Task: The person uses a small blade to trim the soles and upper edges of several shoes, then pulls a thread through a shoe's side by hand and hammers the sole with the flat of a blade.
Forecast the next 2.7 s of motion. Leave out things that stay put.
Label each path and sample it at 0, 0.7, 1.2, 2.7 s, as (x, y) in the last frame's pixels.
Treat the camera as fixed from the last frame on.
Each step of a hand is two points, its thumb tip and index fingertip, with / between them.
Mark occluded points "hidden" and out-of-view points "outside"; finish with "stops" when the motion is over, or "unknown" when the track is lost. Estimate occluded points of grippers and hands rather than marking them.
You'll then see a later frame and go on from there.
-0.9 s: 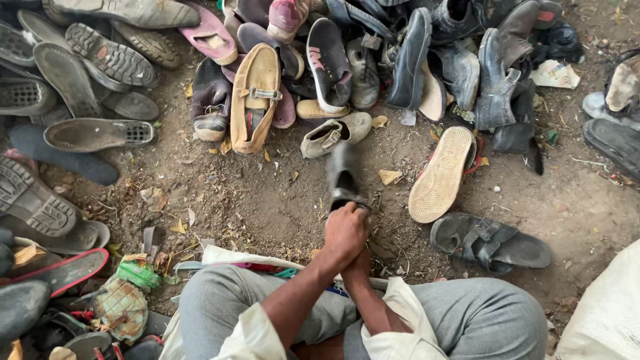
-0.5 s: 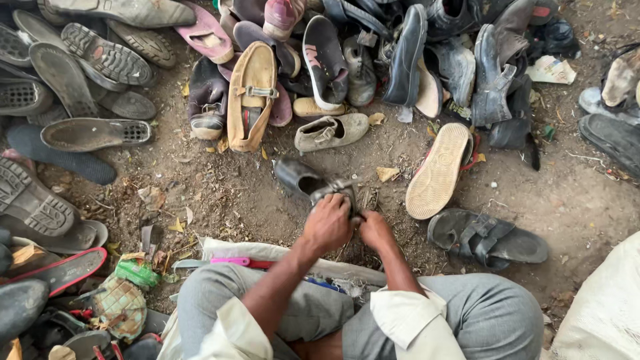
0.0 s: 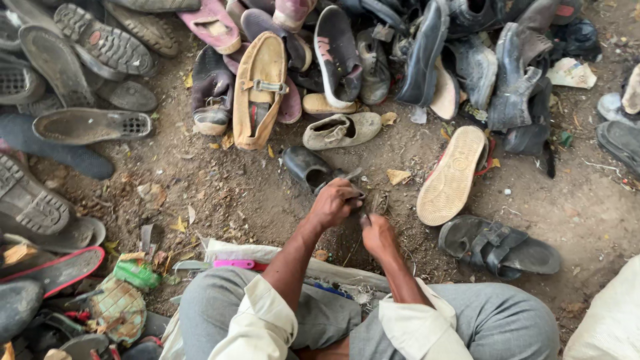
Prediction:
small black leather shoe: (318, 176) (320, 179) (313, 177) (328, 206)
small metal blade: (364, 213) (351, 224) (346, 213) (346, 207)
left hand: (358, 204)/(359, 196) (360, 198)/(357, 191) (357, 180)/(353, 177) (338, 202)/(331, 199)
right hand: (363, 221)/(364, 226) (353, 235)/(349, 237) (347, 227)/(342, 231) (347, 213)/(348, 224)

